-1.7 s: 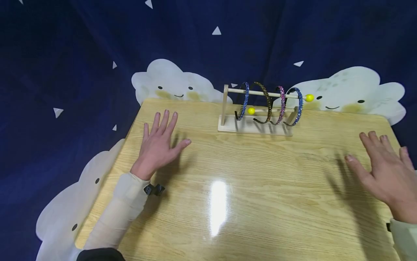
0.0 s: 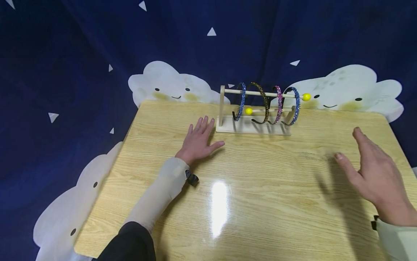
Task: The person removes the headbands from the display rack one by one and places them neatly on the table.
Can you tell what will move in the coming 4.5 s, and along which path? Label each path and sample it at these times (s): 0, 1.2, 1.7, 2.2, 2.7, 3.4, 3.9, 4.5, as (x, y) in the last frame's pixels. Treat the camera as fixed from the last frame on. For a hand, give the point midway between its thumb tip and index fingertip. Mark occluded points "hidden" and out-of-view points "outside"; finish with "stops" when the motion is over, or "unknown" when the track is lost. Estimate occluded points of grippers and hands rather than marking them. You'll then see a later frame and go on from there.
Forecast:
blue beaded headband: (298, 104) (298, 104) (298, 104) (298, 104) (298, 101) (299, 98) (302, 92) (309, 85)
right hand: (350, 140) (324, 127) (309, 117) (300, 110) (297, 110) (298, 108) (300, 104) (308, 98)

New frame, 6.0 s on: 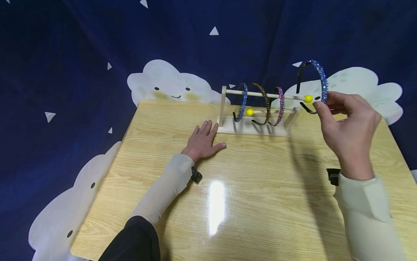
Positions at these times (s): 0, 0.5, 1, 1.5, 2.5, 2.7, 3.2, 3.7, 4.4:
blue beaded headband: (323, 77) (296, 103) (277, 126) (262, 142) (243, 164) (242, 166) (238, 170) (237, 173) (237, 174)
right hand: (324, 98) (308, 121) (294, 138) (281, 151) (266, 167) (264, 167) (261, 169) (258, 169) (257, 169)

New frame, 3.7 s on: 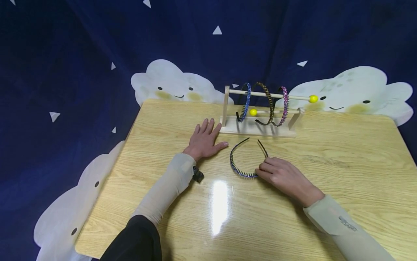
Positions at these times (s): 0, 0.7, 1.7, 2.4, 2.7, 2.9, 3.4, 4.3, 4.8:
right hand: (261, 170) (260, 170) (261, 171) (260, 167) (264, 158) (270, 149) (283, 130) (283, 118) (285, 118)

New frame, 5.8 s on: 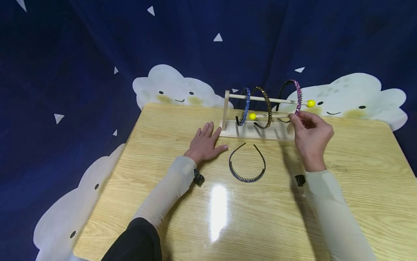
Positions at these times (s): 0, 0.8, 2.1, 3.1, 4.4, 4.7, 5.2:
pink beaded headband: (299, 94) (307, 81) (308, 97) (288, 151) (281, 176) stops
right hand: (295, 113) (303, 104) (319, 122) (315, 157) (308, 171) stops

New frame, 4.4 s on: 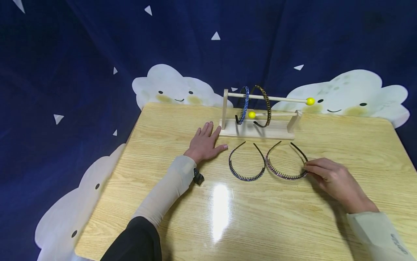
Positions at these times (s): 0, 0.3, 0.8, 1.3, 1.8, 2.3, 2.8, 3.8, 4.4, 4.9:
right hand: (308, 169) (309, 169) (307, 170) (306, 171) (308, 172) (310, 170) (303, 158) (286, 134) (275, 125) (269, 120)

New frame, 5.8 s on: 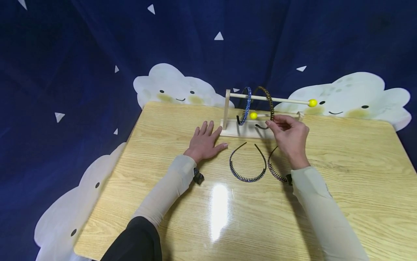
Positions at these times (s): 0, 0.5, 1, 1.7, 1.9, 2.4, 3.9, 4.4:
gold beaded headband: (271, 103) (278, 97) (284, 94) (293, 86) (297, 84) (309, 82) (310, 131) (310, 144)
right hand: (272, 119) (277, 117) (282, 114) (292, 110) (296, 109) (307, 111) (335, 147) (340, 159)

